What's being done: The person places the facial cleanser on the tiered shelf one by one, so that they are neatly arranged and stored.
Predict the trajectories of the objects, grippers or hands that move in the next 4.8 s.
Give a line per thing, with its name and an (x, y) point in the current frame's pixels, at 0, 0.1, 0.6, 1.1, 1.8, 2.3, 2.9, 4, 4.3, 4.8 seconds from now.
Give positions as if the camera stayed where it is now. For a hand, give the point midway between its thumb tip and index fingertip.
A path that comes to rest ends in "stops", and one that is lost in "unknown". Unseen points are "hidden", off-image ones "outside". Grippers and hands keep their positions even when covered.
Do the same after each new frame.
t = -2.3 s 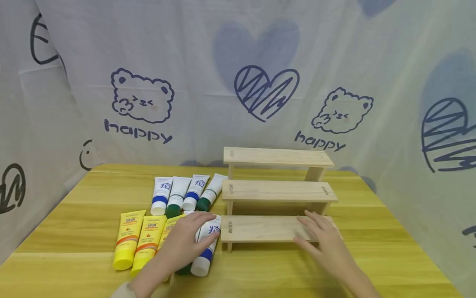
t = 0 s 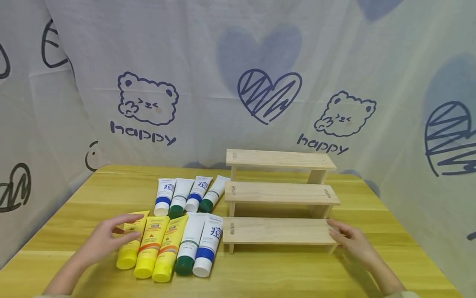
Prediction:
yellow facial cleanser tube: (131, 243) (131, 243) (131, 243) (131, 243) (133, 239) (132, 240) (138, 221) (179, 197) (191, 192) (224, 178)
left hand: (146, 219) (145, 219) (139, 221) (141, 221) (146, 222) (144, 224) (148, 206) (184, 183) (194, 181) (224, 170)

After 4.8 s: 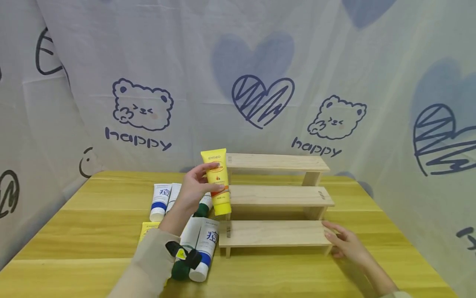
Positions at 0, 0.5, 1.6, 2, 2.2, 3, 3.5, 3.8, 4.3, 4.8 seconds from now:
yellow facial cleanser tube: (219, 181) (245, 164) (265, 139) (269, 139) (269, 139) (278, 138) (301, 138) (310, 137) stops
left hand: (220, 174) (246, 159) (267, 141) (267, 144) (265, 145) (269, 150) (289, 150) (298, 150) (292, 150) (290, 153)

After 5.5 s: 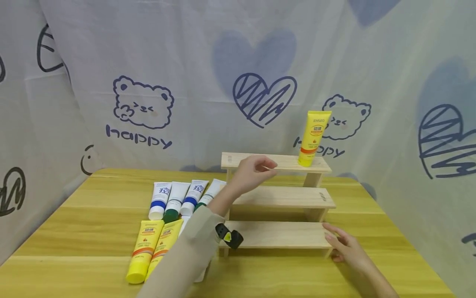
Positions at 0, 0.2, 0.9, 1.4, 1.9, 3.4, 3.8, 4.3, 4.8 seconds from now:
yellow facial cleanser tube: (145, 251) (145, 251) (145, 251) (145, 251) (145, 251) (145, 251) (141, 252) (142, 246) (148, 231)
left hand: (273, 168) (267, 171) (232, 178) (205, 186) (180, 198) (156, 233) (155, 234) (155, 228) (159, 212)

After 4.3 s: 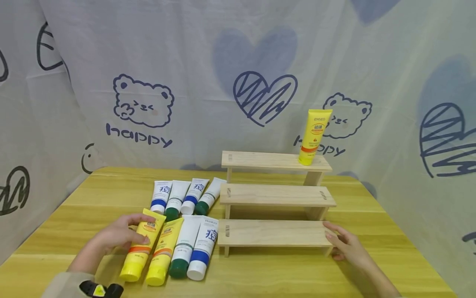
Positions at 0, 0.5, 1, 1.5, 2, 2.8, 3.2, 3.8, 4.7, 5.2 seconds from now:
yellow facial cleanser tube: (143, 244) (149, 230) (168, 218) (187, 207) (212, 195) (242, 171) (258, 152) (268, 138) (278, 137) (277, 137)
left hand: (156, 227) (160, 210) (174, 200) (192, 193) (215, 180) (243, 160) (257, 143) (269, 134) (275, 138) (268, 145)

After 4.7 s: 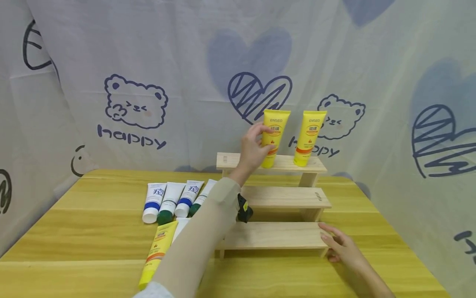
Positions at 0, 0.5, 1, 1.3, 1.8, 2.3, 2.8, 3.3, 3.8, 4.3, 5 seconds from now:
yellow facial cleanser tube: (273, 138) (273, 139) (281, 137) stops
left hand: (270, 139) (263, 147) (271, 147) (273, 147) (269, 148) (259, 152) (243, 164) (226, 175) (205, 187) (182, 201) (169, 226)

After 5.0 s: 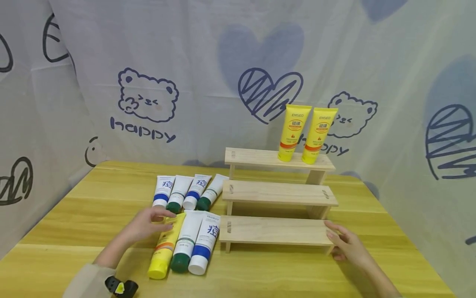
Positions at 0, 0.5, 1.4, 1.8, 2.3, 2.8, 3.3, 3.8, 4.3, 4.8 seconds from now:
yellow facial cleanser tube: (166, 245) (166, 245) (166, 245) (167, 246) (165, 249) (166, 247) (164, 241) (167, 228) (178, 217) (195, 206)
left hand: (177, 217) (176, 219) (174, 217) (175, 219) (177, 223) (178, 227) (178, 223) (180, 208) (189, 197) (203, 188)

